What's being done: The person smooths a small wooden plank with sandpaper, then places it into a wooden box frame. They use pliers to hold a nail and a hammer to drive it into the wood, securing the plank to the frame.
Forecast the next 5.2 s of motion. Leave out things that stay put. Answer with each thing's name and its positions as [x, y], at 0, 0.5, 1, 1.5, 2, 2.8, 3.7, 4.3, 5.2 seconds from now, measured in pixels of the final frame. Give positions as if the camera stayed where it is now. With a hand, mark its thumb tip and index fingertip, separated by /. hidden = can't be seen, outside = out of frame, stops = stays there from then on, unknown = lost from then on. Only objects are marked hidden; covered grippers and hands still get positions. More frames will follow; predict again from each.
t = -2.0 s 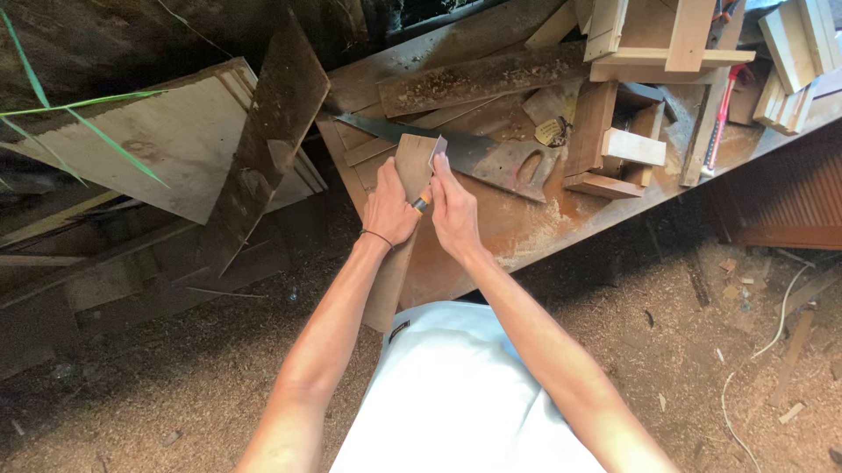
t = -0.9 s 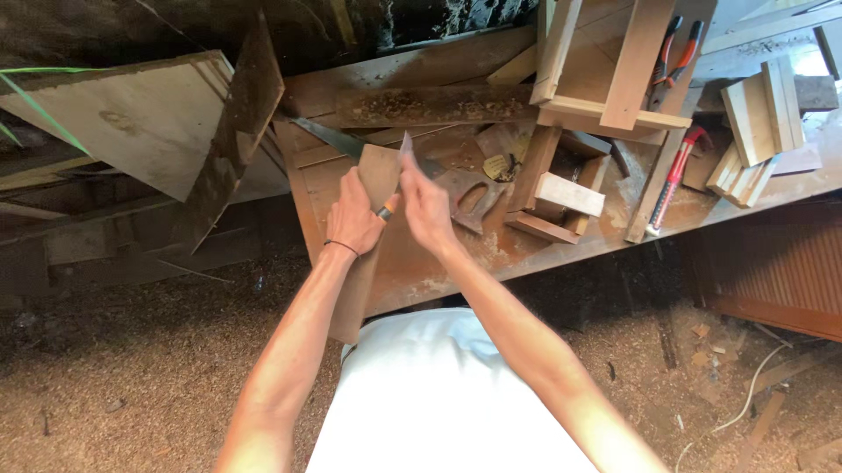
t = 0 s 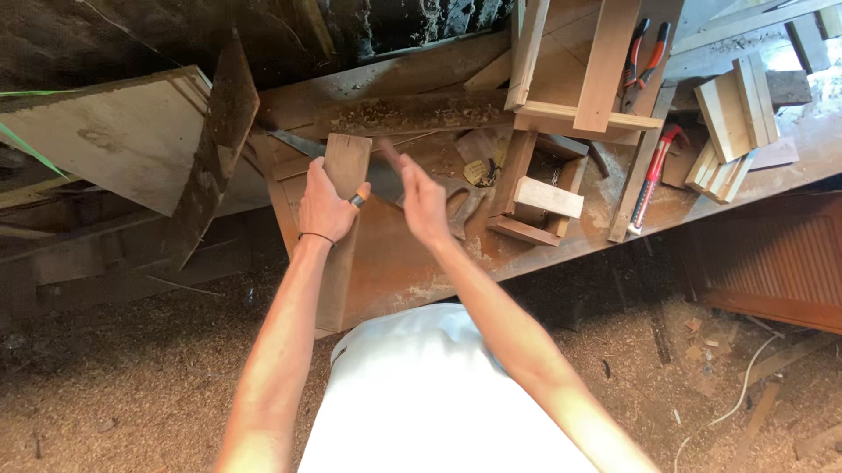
dark brown wooden plank: [338, 233] [363, 235] [426, 196] [496, 139] [492, 131] [257, 253] [281, 254] [274, 252] [276, 247]
small piece of sandpaper: [389, 154] [410, 161] [430, 169] stops
wooden box frame with a light slat: [592, 55] [592, 55] [592, 55] [569, 81] [588, 74] [349, 210] [311, 252] [311, 246] [315, 240]
orange and black pliers: [641, 63] [641, 63] [641, 63] [617, 94] [635, 93] [390, 219] [327, 242] [313, 253] [313, 253]
left hand: [367, 187]/[321, 157] [396, 200]/[351, 157] [454, 153]/[413, 120] [534, 72]/[473, 60] [537, 70]/[481, 39] [211, 206]/[191, 195] [255, 217]/[214, 176] [266, 208]/[229, 165] [274, 259]/[215, 219]
right hand: [404, 175]/[403, 159] [437, 198]/[445, 166] [594, 98]/[610, 88] [548, 85]/[590, 65] [558, 86]/[581, 70] [325, 229]/[343, 211] [305, 248]/[310, 223] [286, 291]/[280, 265] [320, 237]/[336, 213]

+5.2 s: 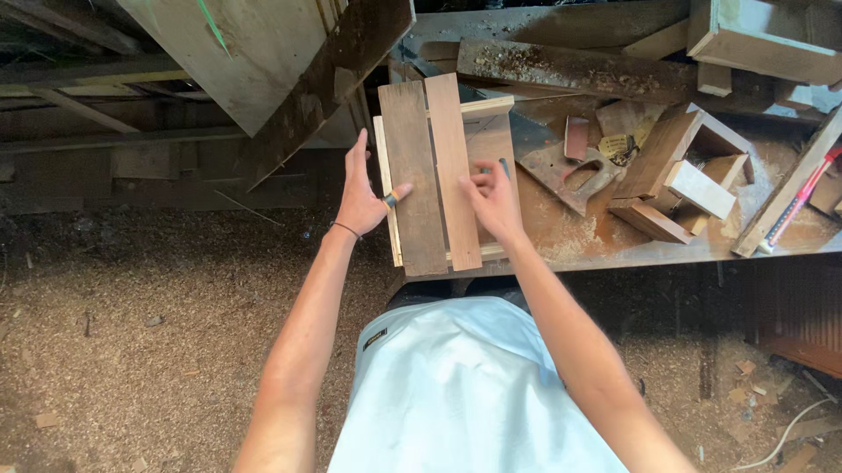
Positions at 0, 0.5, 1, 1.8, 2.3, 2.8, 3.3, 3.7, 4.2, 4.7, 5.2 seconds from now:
dark brown wooden plank: [413, 179] [413, 179] [412, 178] [411, 181] [413, 182] [417, 176] [413, 178] [414, 178] [377, 183] stops
left hand: [409, 190]/[362, 134] [405, 202]/[378, 156] [404, 201]/[377, 155] [404, 204]/[378, 157] [400, 193]/[372, 154] [405, 184]/[377, 125] [406, 170]/[396, 125] [407, 180]/[407, 125] [510, 182]/[520, 165] [644, 198]/[657, 188] [715, 170]/[719, 171]
right hand: [462, 180]/[478, 160] [426, 202]/[435, 175] [426, 202]/[434, 179] [427, 204]/[435, 182] [429, 203]/[438, 178] [433, 193]/[458, 132] [409, 198]/[416, 156] [418, 197]/[424, 155] [556, 212]/[557, 196] [731, 227]/[736, 229] [804, 219]/[805, 223]

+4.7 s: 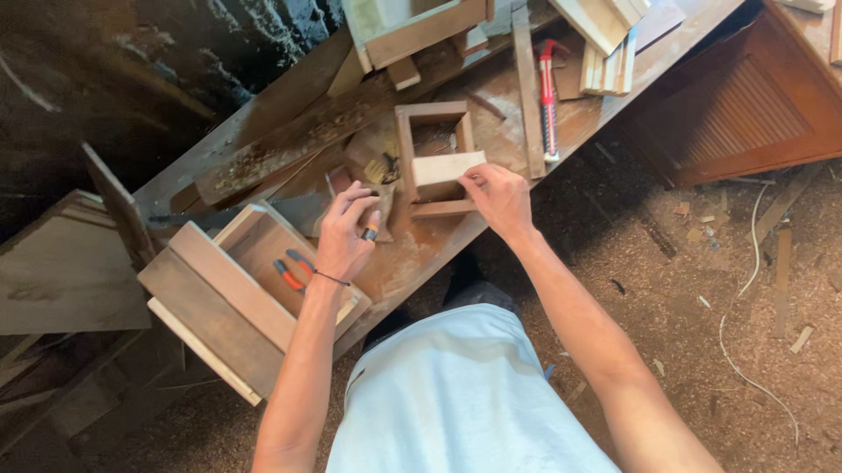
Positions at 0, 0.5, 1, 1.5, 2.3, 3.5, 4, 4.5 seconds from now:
orange and black pliers: [299, 275] [299, 275] [299, 275] [299, 275] [299, 275] [299, 275] [299, 275] [250, 311]
red claw hammer: [549, 99] [549, 99] [549, 99] [556, 89] [515, 81] [297, 266] [225, 294] [216, 267]
left hand: [376, 213]/[377, 201] [441, 131]/[447, 127] [436, 139]/[442, 137] [446, 148]/[440, 142] [426, 114]/[417, 115] [315, 335]/[299, 334] [197, 456]/[179, 462] [179, 427]/[171, 419]
right hand: [463, 178]/[470, 175] [536, 112]/[542, 112] [553, 89]/[559, 86] [546, 94]/[558, 92] [507, 102]/[519, 99] [325, 289]/[324, 268] [251, 323]/[248, 298] [222, 310]/[226, 284]

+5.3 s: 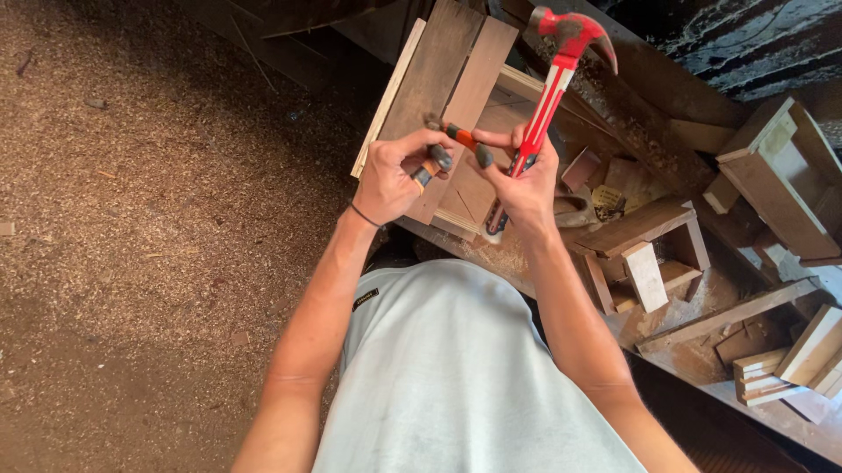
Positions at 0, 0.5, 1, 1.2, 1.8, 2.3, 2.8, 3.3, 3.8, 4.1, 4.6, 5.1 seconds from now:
orange and black pliers: [454, 142] [441, 160] [435, 126] [440, 124] [410, 102] [378, 86] [375, 84] [397, 116] [409, 88] [408, 122] [416, 127] [407, 129]
red claw hammer: [538, 125] [510, 142] [493, 121] [497, 124] [471, 102] [456, 68] [445, 47] [484, 69] [521, 90] [518, 93] [504, 84] [460, 74]
small metal nail: hidden hidden hidden hidden [380, 23] [384, 36] [405, 60] [432, 80] [458, 91] [457, 95] [450, 95] [437, 97]
left hand: [446, 159]/[453, 141] [424, 198]/[449, 168] [375, 124]/[388, 81] [361, 67]/[363, 27] [374, 21]/[374, 1] [380, 34]/[376, 17] [405, 57]/[395, 45] [416, 115]/[402, 42] [403, 99]/[402, 81] [413, 114]/[416, 113] [413, 151]/[415, 121] [408, 147]/[408, 117]
right hand: [477, 153]/[514, 142] [454, 167]/[482, 157] [436, 131]/[468, 124] [442, 127]/[474, 124] [417, 108]/[445, 105] [391, 77]/[428, 79] [395, 67]/[426, 65] [431, 86]/[462, 84] [462, 98]/[494, 100] [461, 102]/[493, 101] [458, 100]/[484, 101] [440, 101]/[458, 93]

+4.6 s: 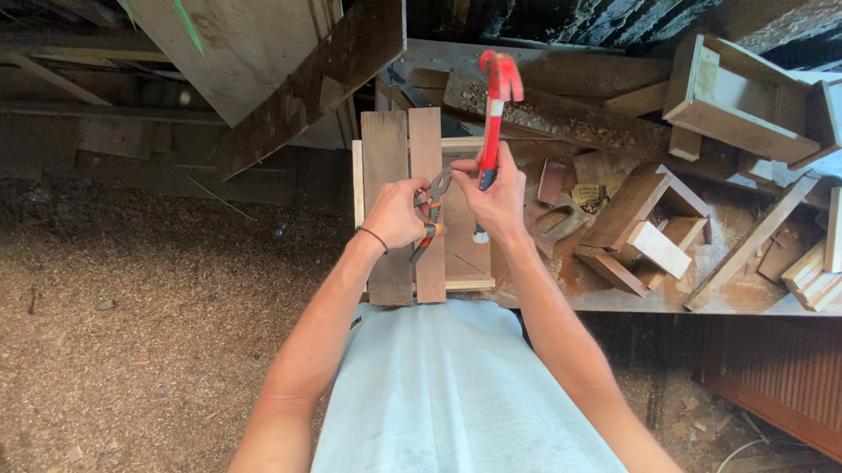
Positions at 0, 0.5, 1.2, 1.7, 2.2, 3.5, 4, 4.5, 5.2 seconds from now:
orange and black pliers: [432, 210] [426, 216] [415, 202] [410, 203] [411, 204] [365, 175] [364, 170] [360, 161] [360, 164]
red claw hammer: [491, 142] [449, 152] [471, 150] [450, 146] [443, 147] [459, 155] [456, 153] [442, 160] [424, 169]
small metal nail: [449, 172] [439, 179] [436, 176] [430, 176] [428, 175] hidden [376, 134] stops
left hand: [441, 232]/[428, 206] [435, 231]/[421, 206] [414, 206]/[420, 167] [411, 211]/[416, 168] [411, 208]/[413, 169] [365, 178]/[369, 139] [366, 173]/[371, 134] [366, 168]/[356, 134] [364, 170]/[359, 143]
right hand: [457, 172]/[480, 163] [443, 181]/[455, 168] [442, 187]/[465, 167] [433, 180]/[453, 164] [431, 181]/[447, 167] [448, 168]/[458, 173] [445, 166]/[448, 173] [435, 171]/[441, 176] [420, 179]/[427, 179]

